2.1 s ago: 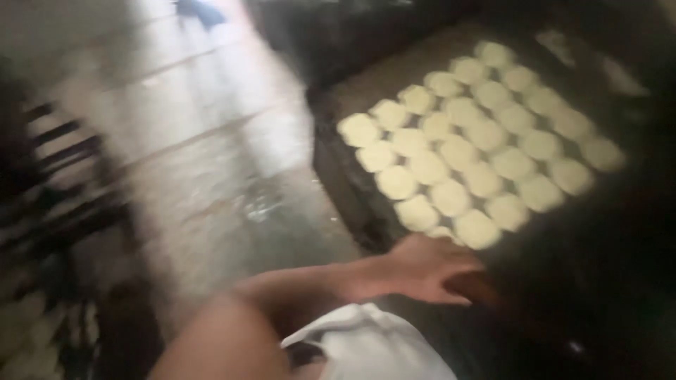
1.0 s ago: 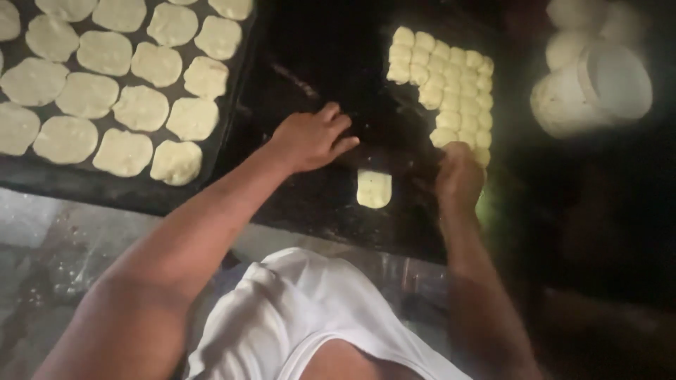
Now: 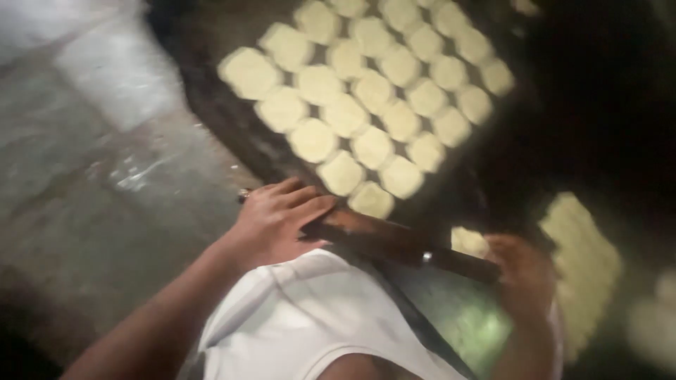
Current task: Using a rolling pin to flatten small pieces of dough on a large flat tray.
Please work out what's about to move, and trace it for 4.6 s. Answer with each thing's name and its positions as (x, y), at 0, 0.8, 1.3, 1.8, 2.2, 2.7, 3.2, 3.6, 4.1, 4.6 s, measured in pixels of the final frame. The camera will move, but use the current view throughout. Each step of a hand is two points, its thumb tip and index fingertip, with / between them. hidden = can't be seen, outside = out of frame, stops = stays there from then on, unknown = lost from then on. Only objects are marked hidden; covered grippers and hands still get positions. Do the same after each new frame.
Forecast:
dark wooden rolling pin: (370, 235) (281, 181) (380, 228) (459, 265) (483, 308) (466, 316) (403, 282) (311, 211) (281, 178) (374, 223)
small dough piece: (470, 243) (198, 27) stops
small dough piece: hidden hidden (586, 309) (557, 357) (557, 357) (557, 357) (488, 342) (304, 135) (241, 4) (241, 4)
small dough piece: hidden hidden hidden (581, 362) (581, 362) (581, 362) hidden hidden hidden (580, 348)
left hand: (319, 244)/(330, 200) (242, 204)/(233, 162) (344, 226)/(366, 192) (429, 267)/(442, 235) (454, 293)/(472, 261) (450, 307)/(475, 283) (359, 280)/(387, 246) (263, 224)/(261, 183) (243, 201)/(241, 159) (337, 222)/(358, 188)
right hand: (485, 251)/(487, 238) (356, 111)/(344, 101) (555, 311)/(565, 297) (475, 338)/(496, 318) (526, 371)/(528, 359) (526, 360)/(520, 353) (484, 330)/(486, 324) (336, 127)/(336, 112) (318, 66)/(308, 54) (539, 331)/(559, 319)

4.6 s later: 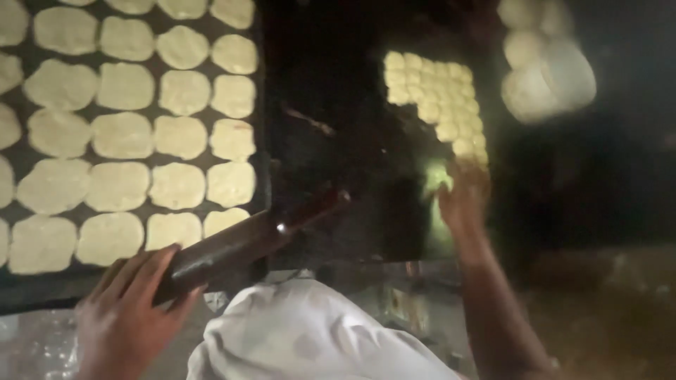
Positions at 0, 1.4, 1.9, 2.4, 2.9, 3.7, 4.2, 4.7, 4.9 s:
dark wooden rolling pin: (224, 254) (415, 182) (373, 257) (182, 288) (69, 348) (250, 251) (327, 222) (407, 223) (411, 193)
small dough piece: (473, 169) (426, 216) (417, 220) (271, 188) outside hidden hidden hidden hidden
small dough piece: hidden (495, 173) (495, 173) hidden hidden (480, 171) (427, 218) stops
left hand: (189, 287)/(171, 248) (408, 187)/(393, 168) (335, 271)/(356, 234) (156, 334)/(116, 302) outside/(8, 376) (215, 281)/(207, 240) (302, 246)/(293, 210) (381, 235)/(383, 197) (402, 184)/(384, 162)
right hand: (441, 182)/(445, 162) (477, 185)/(469, 183) (423, 213)/(424, 206) (292, 178)/(286, 167) outside (471, 173)/(482, 165) (420, 232)/(427, 201) (475, 223)/(470, 215) (478, 188)/(475, 182)

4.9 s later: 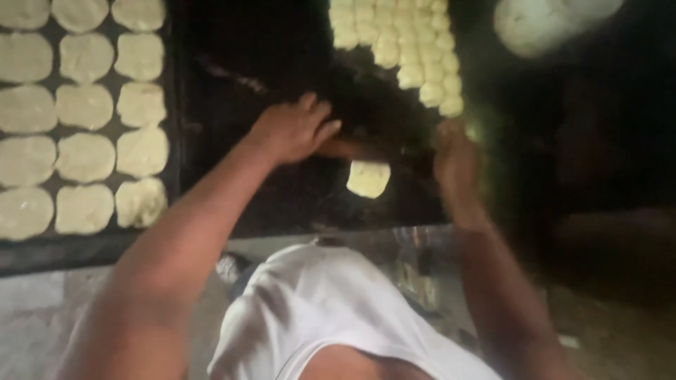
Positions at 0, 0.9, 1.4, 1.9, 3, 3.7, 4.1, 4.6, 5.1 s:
dark wooden rolling pin: (357, 150) (115, 249) outside outside (174, 190) (222, 181) (256, 155) (330, 183) (328, 198)
small dough piece: (368, 178) (300, 189) outside outside hidden hidden hidden hidden hidden
small dough piece: (451, 107) (451, 107) (451, 107) (451, 107) (451, 107) (419, 139) (336, 179) stops
left hand: (336, 138)/(322, 115) (96, 287)/(59, 244) outside outside (150, 223)/(115, 186) (204, 219)/(173, 184) (231, 192)/(204, 157) (305, 191)/(295, 155) (296, 214)/(301, 171)
right hand: (442, 138)/(442, 131) (317, 166)/(311, 162) outside outside (354, 213)/(354, 180) (413, 147)/(427, 120) (324, 220)/(340, 166) (414, 154)/(412, 149) (413, 180)/(407, 173)

